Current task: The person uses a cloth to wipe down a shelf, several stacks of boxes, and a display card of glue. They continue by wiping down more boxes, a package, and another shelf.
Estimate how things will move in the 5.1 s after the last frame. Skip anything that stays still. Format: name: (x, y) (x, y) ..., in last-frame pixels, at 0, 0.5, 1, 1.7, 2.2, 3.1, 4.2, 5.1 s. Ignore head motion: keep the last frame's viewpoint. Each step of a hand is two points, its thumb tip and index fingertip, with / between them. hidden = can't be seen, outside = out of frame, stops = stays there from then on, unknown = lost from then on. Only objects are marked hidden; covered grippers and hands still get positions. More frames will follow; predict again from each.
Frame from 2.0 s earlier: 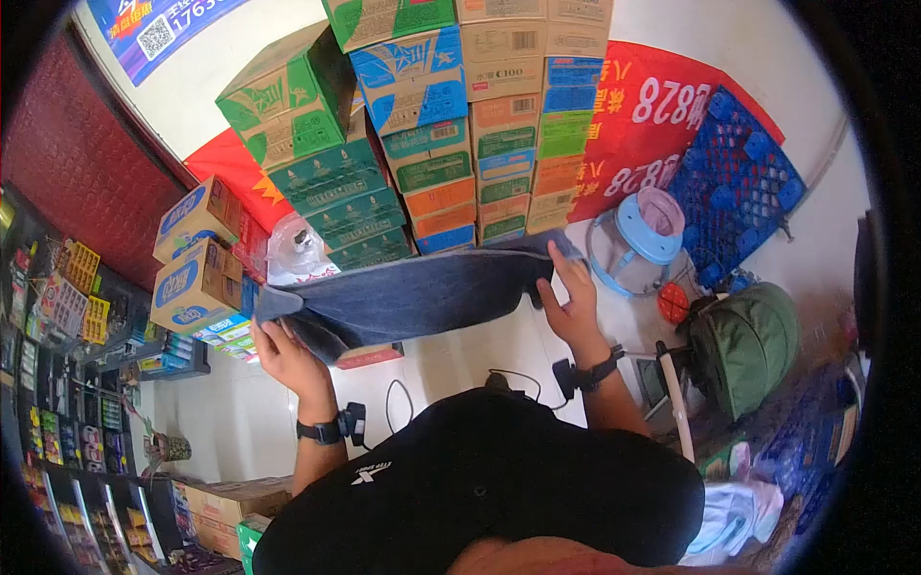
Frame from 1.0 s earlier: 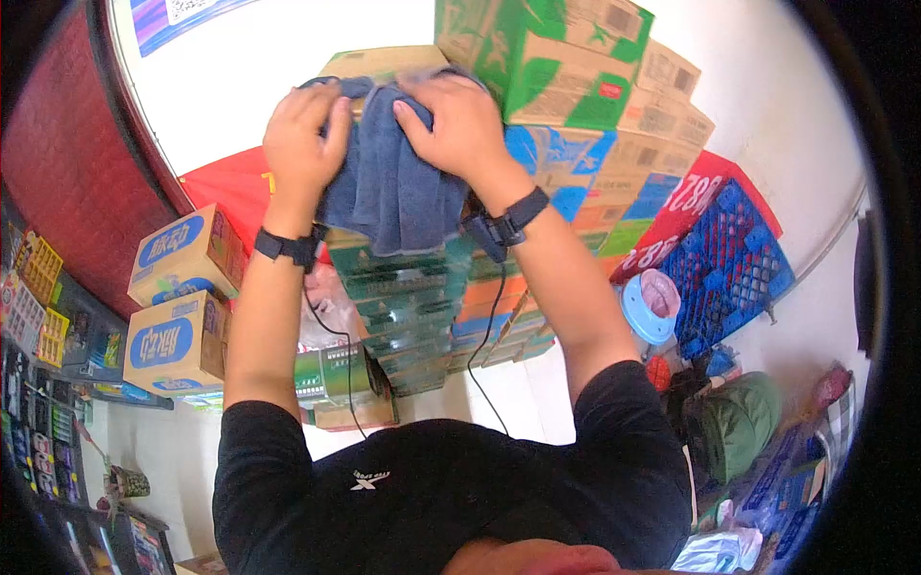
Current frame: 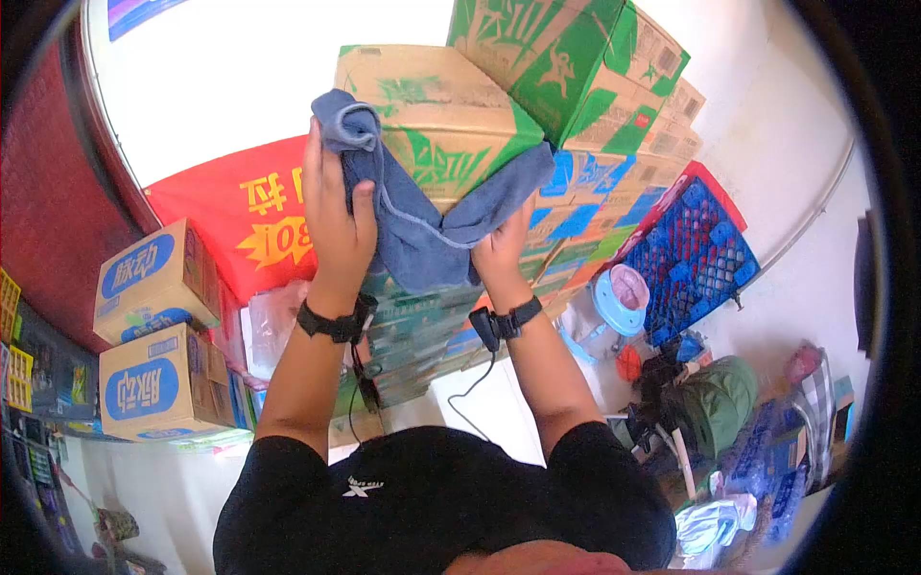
blue-gray cloth: (420, 241) (415, 270) (419, 281) (427, 213) (417, 223) (468, 180) (674, 502) outside
left hand: (367, 174)/(334, 135) (363, 253)/(361, 235) (377, 223)/(374, 210) (395, 182)/(393, 169) (422, 205)/(390, 169) (502, 199)/(478, 136) (664, 488)/(668, 479) outside
right hand: (475, 205)/(503, 170) (467, 242)/(476, 209) (477, 256)/(495, 224) (467, 170)/(491, 158) (460, 215)/(491, 197) (467, 180)/(469, 153) (679, 509)/(693, 497) outside

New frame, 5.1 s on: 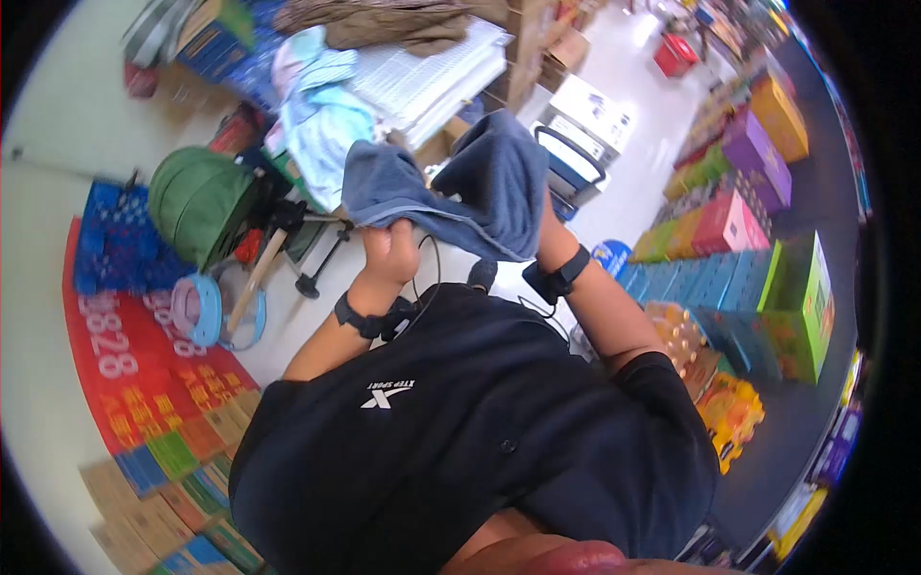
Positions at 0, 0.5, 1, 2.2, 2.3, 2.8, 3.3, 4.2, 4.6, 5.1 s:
blue-gray cloth: (453, 213) (667, 185) (738, 211) (742, 230) (739, 230) (742, 238) (757, 255) (737, 219) (741, 231) (753, 245)
left hand: (399, 210)/(410, 179) (655, 164)/(669, 158) (736, 190)/(741, 190) (759, 243)/(756, 240) (754, 238)/(755, 238) (744, 233)/(752, 241) (762, 256)/(772, 268) (734, 205)/(743, 218) (736, 212)/(747, 229) (752, 238)/(759, 249)
right hand: (479, 182)/(484, 146) (676, 189)/(700, 189) (728, 216)/(745, 215) (744, 228)/(745, 236) (735, 222)/(735, 234) (738, 231)/(741, 248) (759, 266)/(759, 284) (731, 213)/(733, 227) (736, 228)/(740, 240) (754, 253)/(755, 265)

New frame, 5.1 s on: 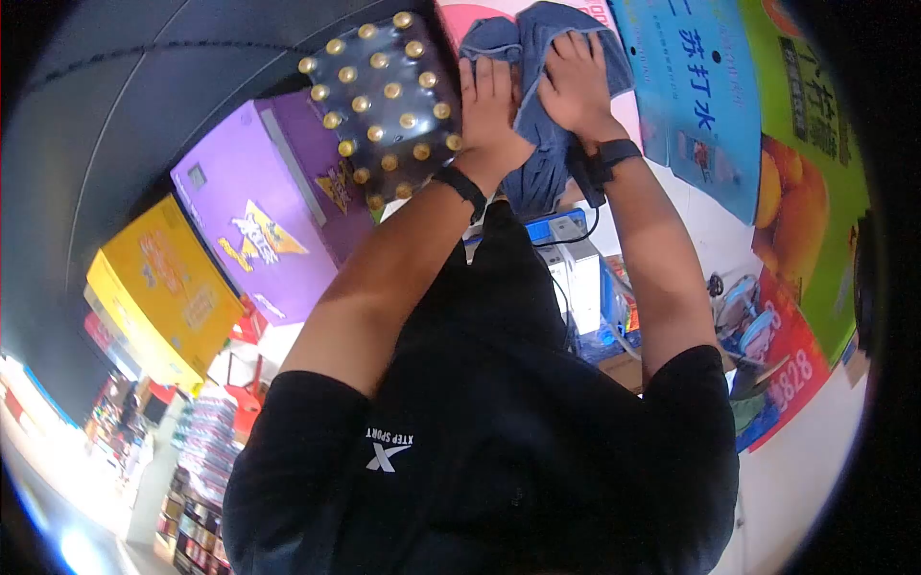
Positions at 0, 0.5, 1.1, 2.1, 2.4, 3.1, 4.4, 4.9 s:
blue-gray cloth: (532, 89) (528, 125) (509, 278) (389, 98) (376, 99) (408, 129) (458, 252) (443, 370)
left hand: (545, 116)/(515, 66) (528, 149)/(511, 96) (471, 247)/(462, 240) (397, 56)/(386, 24) (393, 43)/(383, 14) (428, 149)/(392, 119) (455, 259)/(452, 249) (422, 424)/(428, 405)
right hand: (539, 73)/(544, 45) (533, 114)/(552, 90) (569, 251)/(564, 237) (386, 104)/(405, 68) (385, 93)/(409, 56) (409, 190)/(427, 157) (415, 270)/(418, 258) (456, 356)/(466, 338)

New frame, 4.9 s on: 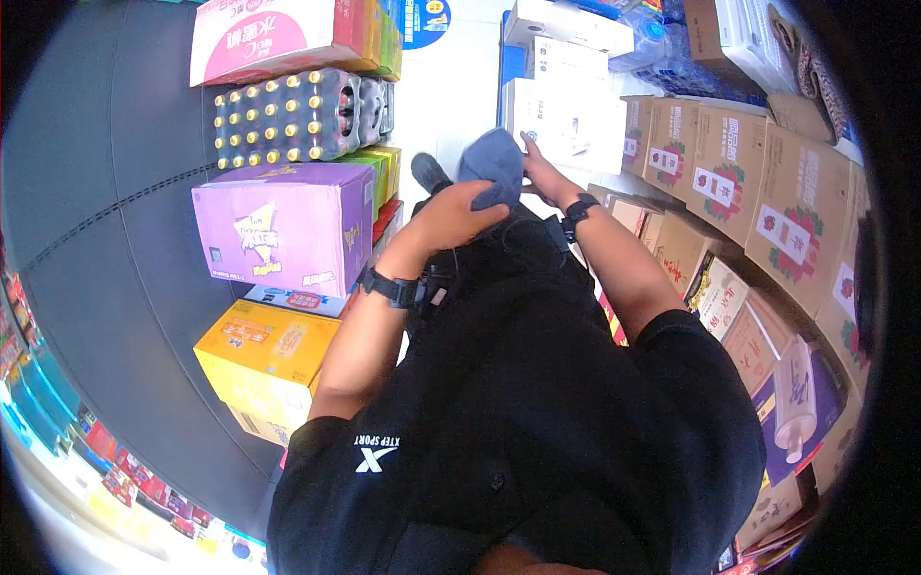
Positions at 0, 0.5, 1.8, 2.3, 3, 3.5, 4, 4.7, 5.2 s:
blue-gray cloth: (492, 165) (459, 223) (274, 215) (289, 220) (315, 189) (362, 203) (526, 110) outside outside
left hand: (507, 214)/(500, 197) (432, 275)/(436, 253) (226, 194)/(203, 184) (248, 236)/(224, 238) (293, 169)/(274, 163) (347, 168)/(340, 179) (474, 102)/(461, 69) outside outside
right hand: (508, 152)/(516, 141) (488, 202)/(482, 207) (272, 255)/(255, 226) (318, 293)/(298, 274) (319, 226)/(338, 190) (372, 215)/(384, 181) (562, 121)/(579, 123) outside outside

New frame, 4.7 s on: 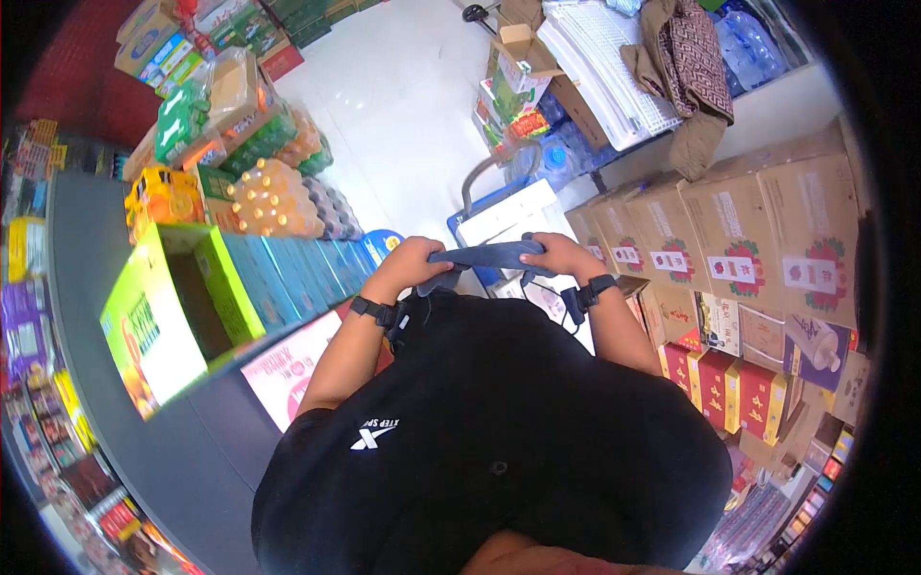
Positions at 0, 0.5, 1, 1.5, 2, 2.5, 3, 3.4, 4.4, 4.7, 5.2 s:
blue-gray cloth: (485, 257) (455, 181) (442, 115) (381, 22) outside outside outside outside outside outside outside
left hand: (450, 265)/(439, 259) (408, 180)/(404, 177) (407, 102)/(403, 96) (349, 17)/(347, 19) (297, 1)/(294, 3) outside outside outside outside outside outside
right hand: (521, 259)/(529, 251) (500, 193)/(511, 192) (485, 130)/(496, 133) (411, 33)/(428, 39) outside outside outside outside outside outside outside

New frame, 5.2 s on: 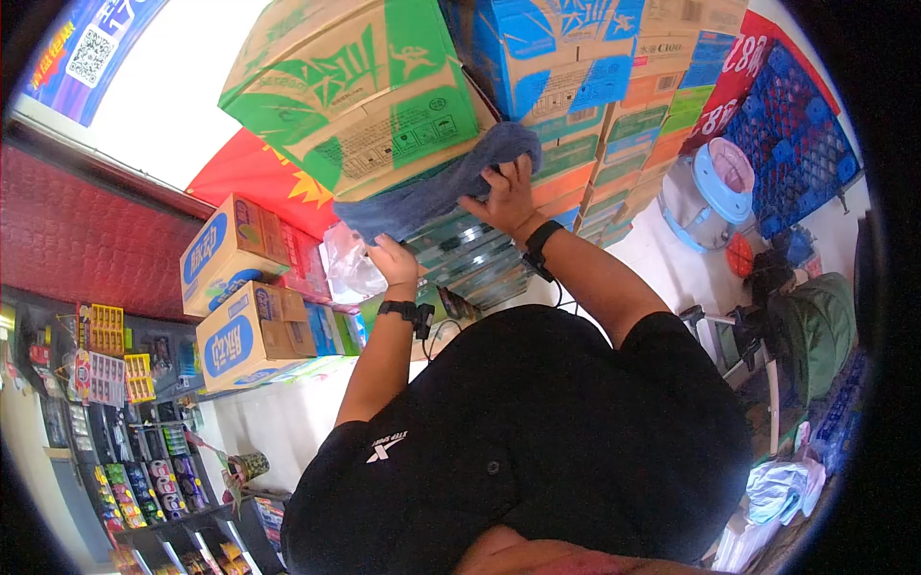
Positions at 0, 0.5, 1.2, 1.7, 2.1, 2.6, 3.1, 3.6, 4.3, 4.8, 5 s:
blue-gray cloth: (432, 191) (440, 194) (450, 206) (445, 208) (451, 232) (435, 199) (449, 227) (458, 241) (403, 349) (390, 308) (403, 313)
left hand: (382, 233)/(385, 234) (337, 192)/(318, 179) (377, 231)/(359, 223) (369, 234)/(358, 225) (384, 247)/(390, 252) (333, 198)/(323, 192) (367, 244)/(359, 242) (399, 264)/(398, 263) (369, 357)/(372, 361) (378, 327)/(364, 319) (399, 318)/(385, 302)
right hand: (461, 196)/(481, 169) (483, 162)/(520, 133) (488, 189)/(486, 172) (480, 185)/(508, 160) (500, 206)/(518, 188) (484, 174)/(501, 164) (494, 217)/(504, 202) (503, 210)/(517, 204) (431, 324)/(434, 308) (411, 308)/(412, 287) (414, 307)/(420, 282)

